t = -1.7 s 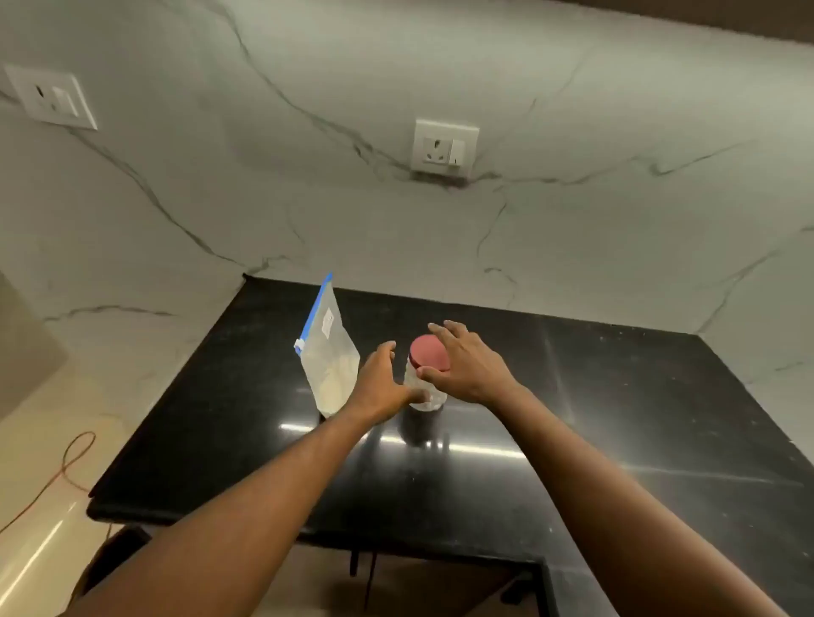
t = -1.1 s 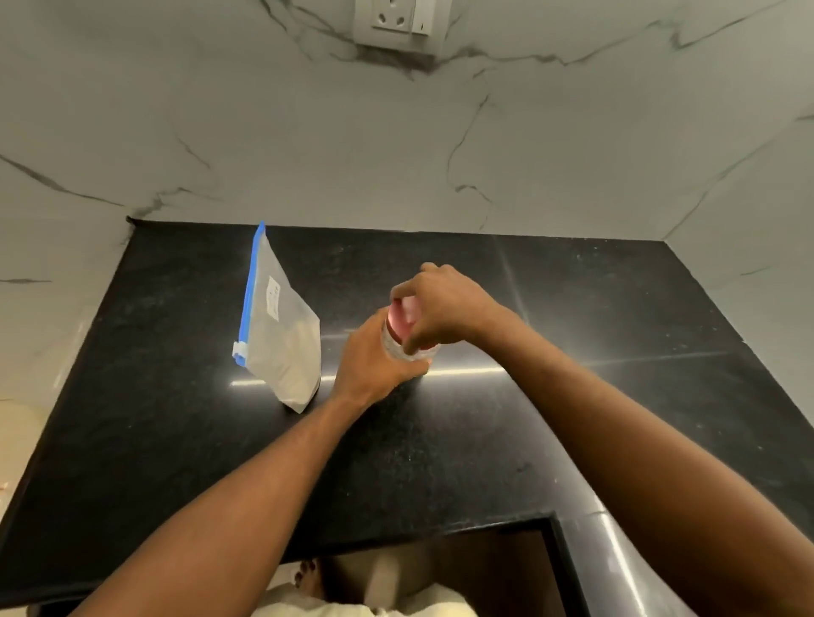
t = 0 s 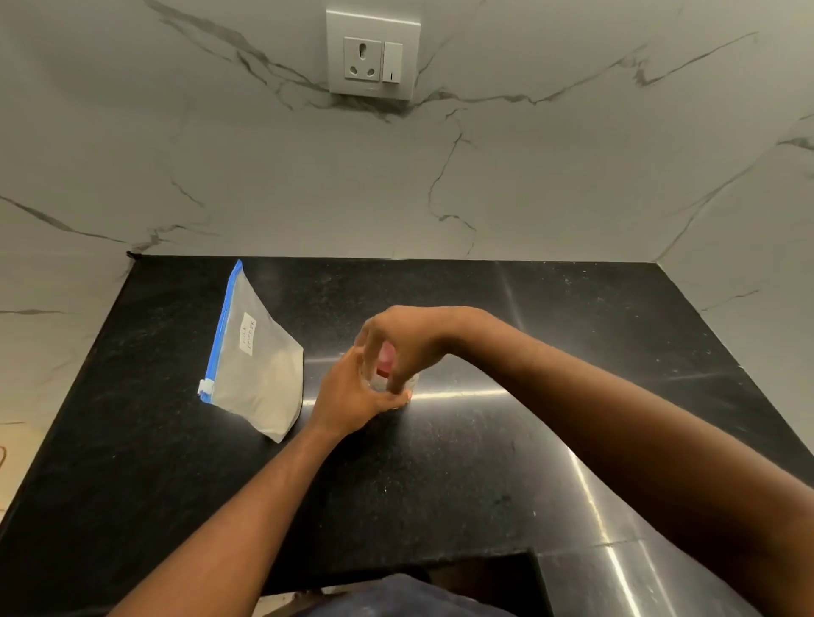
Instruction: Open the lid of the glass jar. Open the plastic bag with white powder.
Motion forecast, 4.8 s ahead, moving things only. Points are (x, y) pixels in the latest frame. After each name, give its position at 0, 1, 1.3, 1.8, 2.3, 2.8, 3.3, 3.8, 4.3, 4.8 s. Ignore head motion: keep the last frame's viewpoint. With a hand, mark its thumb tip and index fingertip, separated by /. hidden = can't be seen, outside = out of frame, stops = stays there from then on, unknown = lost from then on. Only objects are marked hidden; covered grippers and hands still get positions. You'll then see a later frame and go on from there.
red jar lid: (388, 357) (451, 360) stops
clear plastic bag with blue zipper: (254, 360) (254, 360) (254, 360) (254, 360) (263, 384) (262, 373) (257, 366) stops
left hand: (414, 393)/(392, 346) (419, 392)/(380, 340) (416, 390)/(356, 327) (240, 400)/(207, 402) (214, 409)/(199, 405) (213, 418)/(203, 412) (150, 351)/(169, 340) (215, 332)/(225, 333) (220, 341)/(228, 342) (177, 329)/(178, 330)
right hand: (385, 383)/(362, 366) (433, 384)/(458, 382) (435, 339)/(442, 338) (243, 369)/(192, 351) (199, 391)/(181, 389) (254, 298)/(235, 291) (233, 285)/(245, 295) (224, 325)/(220, 333) (236, 328)/(229, 338) (278, 324)/(287, 332)

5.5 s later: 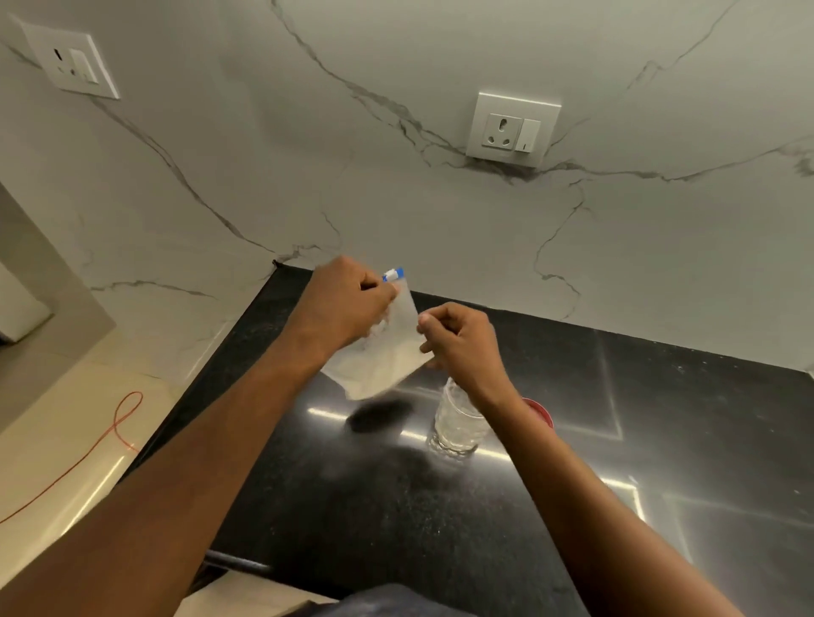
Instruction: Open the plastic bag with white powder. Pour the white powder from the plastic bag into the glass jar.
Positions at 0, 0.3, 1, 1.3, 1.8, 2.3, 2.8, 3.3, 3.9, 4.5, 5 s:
clear plastic bag with blue zipper: (382, 346) (447, 298) (580, 333) (590, 345) (578, 367) (588, 365) (571, 358) (564, 353) (553, 349) stops
left hand: (394, 283)/(384, 304) (476, 217)/(455, 249) (655, 256)/(635, 284) (639, 267)/(635, 292) (565, 310)/(573, 321) (526, 334)/(531, 333) (495, 340)/(496, 330) (484, 337)/(486, 324) (472, 341)/(474, 330) stops
right hand: (425, 316)/(420, 323) (500, 296)/(486, 309) (630, 359)/(607, 373) (660, 371)/(631, 376) (684, 363)/(676, 364) (690, 345)/(707, 334) (681, 333)/(697, 325) (669, 323)/(684, 319) (642, 309)/(660, 307) (647, 308)/(665, 309) (639, 310)/(654, 308)

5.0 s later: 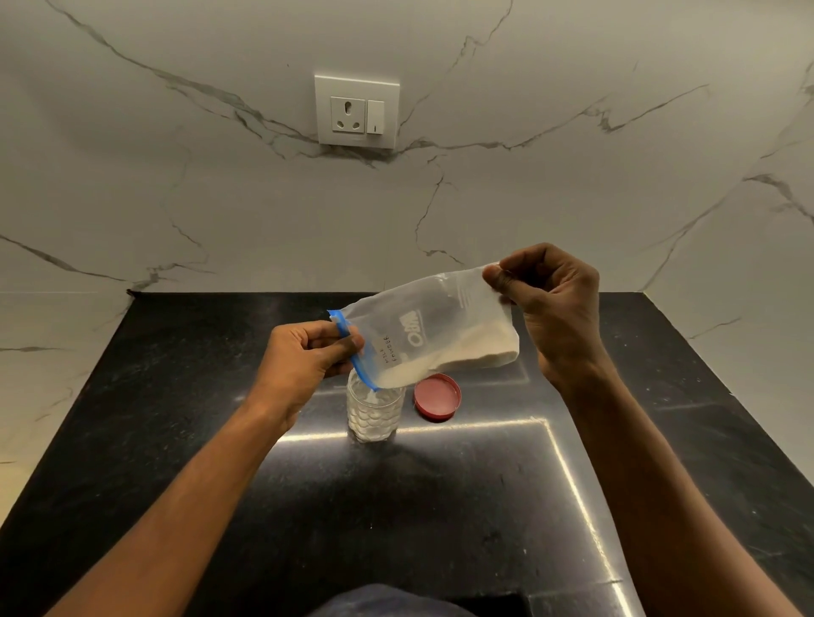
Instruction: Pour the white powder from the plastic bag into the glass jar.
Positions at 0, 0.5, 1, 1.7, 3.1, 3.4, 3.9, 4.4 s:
right hand: (492, 273)/(503, 269) (490, 264)/(503, 259) (494, 266)/(507, 262) (493, 265)/(503, 264) (483, 257)/(491, 254) (481, 257)/(489, 258) (477, 255)/(486, 254) (474, 250)/(481, 249)

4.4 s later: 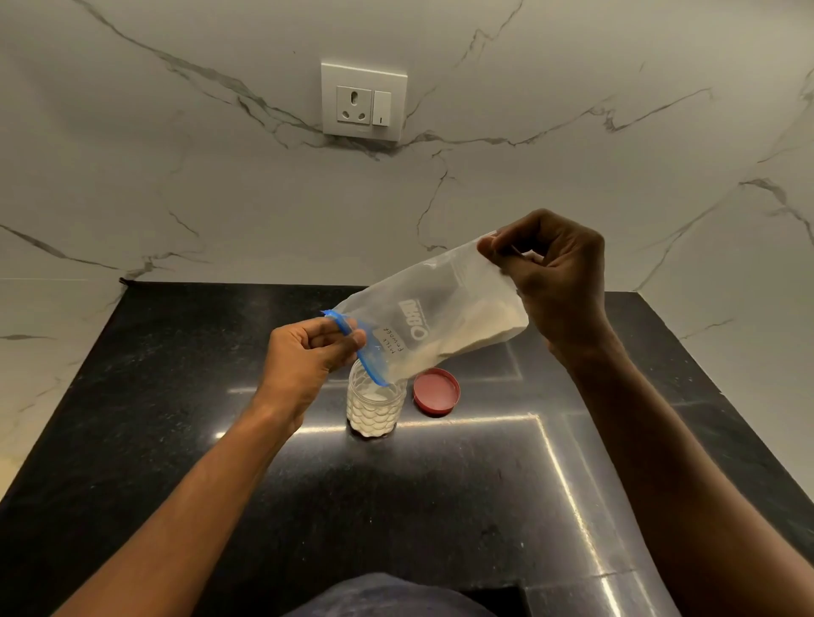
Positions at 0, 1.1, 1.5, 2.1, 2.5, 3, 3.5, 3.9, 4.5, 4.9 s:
clear plastic bag with blue zipper: (431, 312) (432, 309) (435, 309) (429, 311) (424, 312) (423, 323) (411, 333) (423, 334) (420, 333) (404, 330)
left hand: (360, 339)/(358, 323) (360, 345)/(355, 318) (363, 353)/(357, 327) (359, 356)/(356, 335) (358, 359)/(356, 344) (356, 364)/(354, 351) (366, 377)/(337, 331) (439, 298)/(433, 267) (436, 295)/(429, 268) (359, 370)/(339, 347)
right hand: (483, 247)/(491, 245) (486, 254)/(489, 253) (483, 249)/(488, 248) (471, 248)/(476, 247) (459, 246)/(464, 245) (454, 255)/(458, 254) (453, 270)/(457, 271) (447, 271)/(451, 269) (465, 322)/(468, 328) (466, 314)/(469, 315)

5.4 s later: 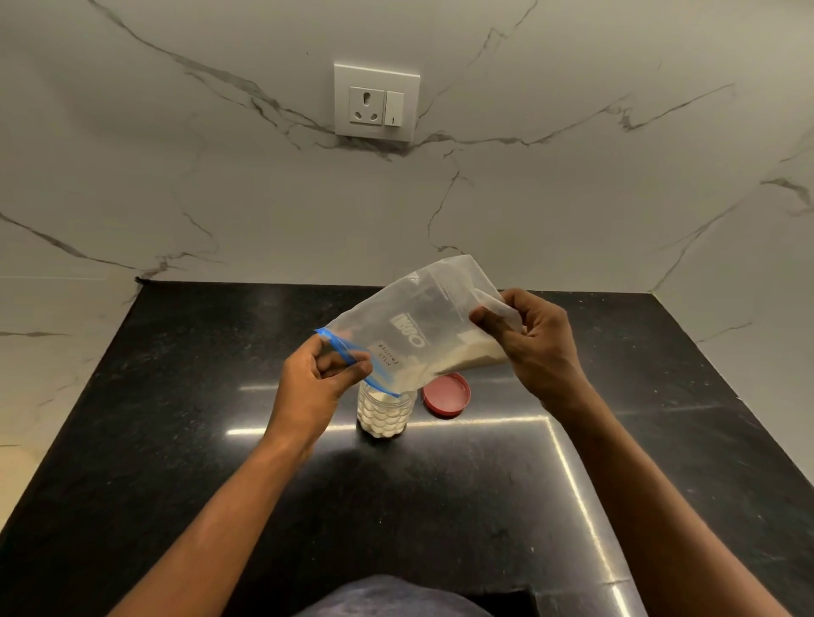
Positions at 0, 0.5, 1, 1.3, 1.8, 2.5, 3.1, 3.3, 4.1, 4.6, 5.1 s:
clear plastic bag with blue zipper: (418, 326) (414, 332) (416, 339) (410, 332) (402, 348) (400, 327) (404, 335) (400, 344) (398, 316) (402, 317) (402, 322)
left hand: (366, 367)/(355, 342) (362, 367)/(352, 344) (361, 368)/(353, 347) (356, 368)/(344, 342) (355, 372)/(349, 351) (353, 369)/(347, 353) (354, 370)/(344, 350) (354, 372)/(337, 346) (359, 379)/(340, 338) (364, 382)/(341, 334) (368, 384)/(345, 327)
right hand: (478, 310)/(483, 314) (474, 319)/(476, 318) (486, 352)/(492, 340) (495, 330)/(495, 317) (496, 323)/(495, 312) (492, 324)/(490, 305) (468, 343)/(473, 315) (443, 381)/(466, 309) (439, 342)/(443, 323) (452, 335)/(449, 323) (449, 345)/(449, 329)

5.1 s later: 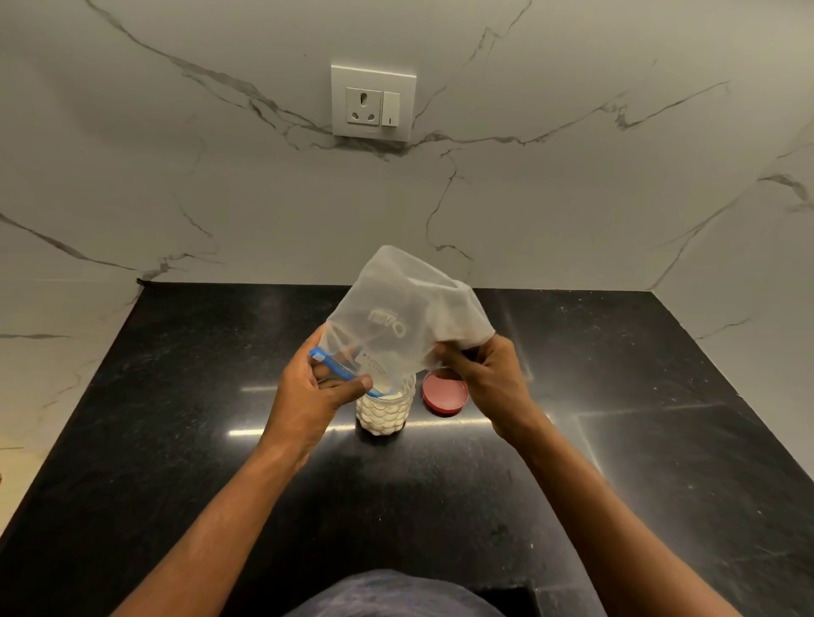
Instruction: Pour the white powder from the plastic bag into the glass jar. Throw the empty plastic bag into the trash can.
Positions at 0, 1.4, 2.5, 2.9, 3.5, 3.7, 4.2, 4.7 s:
clear plastic bag with blue zipper: (399, 319) (406, 313) (440, 294) (428, 284) (428, 335) (425, 350) (425, 381) (428, 380)
left hand: (366, 381)/(343, 325) (352, 358)/(352, 347) (385, 346)/(385, 324) (375, 331)/(375, 314) (377, 327)/(392, 313) (367, 325)/(381, 314) (395, 277)/(409, 269) (399, 293)/(413, 306)
right hand: (446, 342)/(446, 326) (472, 335)/(479, 323) (410, 353)/(412, 337) (427, 340)/(438, 329) (389, 262)/(383, 248) (397, 261)/(393, 263) (404, 274)/(403, 279) (416, 271)/(418, 288)

